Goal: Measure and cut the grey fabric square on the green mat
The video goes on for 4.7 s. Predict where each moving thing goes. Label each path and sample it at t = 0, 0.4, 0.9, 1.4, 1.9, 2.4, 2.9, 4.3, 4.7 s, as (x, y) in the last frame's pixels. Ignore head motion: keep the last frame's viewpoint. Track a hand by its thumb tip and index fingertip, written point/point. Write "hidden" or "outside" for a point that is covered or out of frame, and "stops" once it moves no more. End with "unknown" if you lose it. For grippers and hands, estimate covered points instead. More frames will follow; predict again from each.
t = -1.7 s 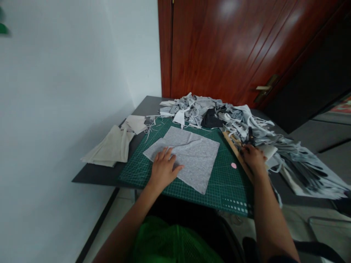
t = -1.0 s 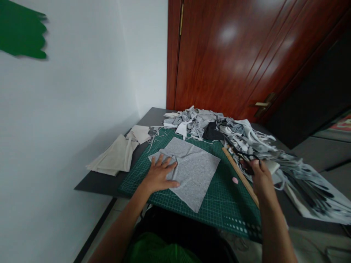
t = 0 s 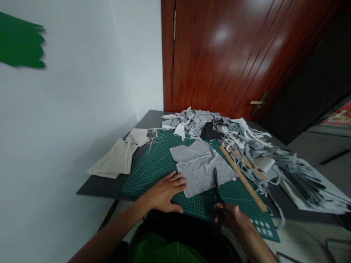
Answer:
grey fabric square: (200, 167) (198, 171) (199, 174) (197, 174) stops
black scissors: (218, 197) (226, 230) (223, 251) (220, 257) outside outside outside stops
left hand: (183, 215)/(189, 187) (182, 219)/(185, 197) (180, 217)/(182, 204) (181, 215)/(185, 216) (180, 214)/(184, 218) stops
right hand: (235, 205)/(219, 210) (239, 257)/(223, 229) outside/(213, 243) outside/(217, 261) outside outside outside outside outside

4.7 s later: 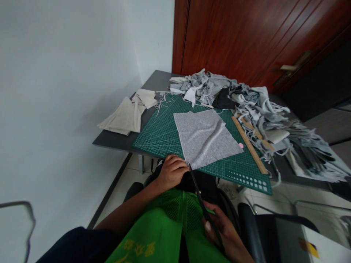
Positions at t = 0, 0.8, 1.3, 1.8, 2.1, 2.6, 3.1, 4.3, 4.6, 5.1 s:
black scissors: (202, 202) (202, 198) (198, 188) (197, 188) (197, 188) (196, 189) (197, 185) (193, 174) stops
right hand: (205, 222)/(198, 205) (208, 212)/(202, 204) (200, 197)/(196, 189) (197, 199)/(195, 191) (198, 198)/(195, 191) (197, 200)/(194, 191) (202, 195)/(197, 189) (195, 179)/(192, 176) stops

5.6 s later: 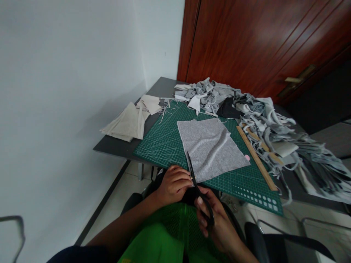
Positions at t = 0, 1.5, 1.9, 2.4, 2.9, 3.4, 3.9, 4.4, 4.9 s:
grey fabric square: (209, 148) (212, 147) (218, 156) stops
black scissors: (197, 188) (239, 183) (246, 203) (212, 203) (205, 194) (199, 184) (197, 182) stops
left hand: (190, 182)/(193, 186) (200, 192)/(200, 159) (201, 192)/(199, 160) (191, 175)/(190, 158) stops
right hand: (199, 198)/(196, 190) (250, 190)/(238, 186) (261, 222)/(247, 213) (228, 222)/(215, 213) (212, 208)/(205, 202) (203, 193)/(199, 191) (200, 191)/(196, 187) (198, 191)/(195, 188) (197, 192)/(194, 188)

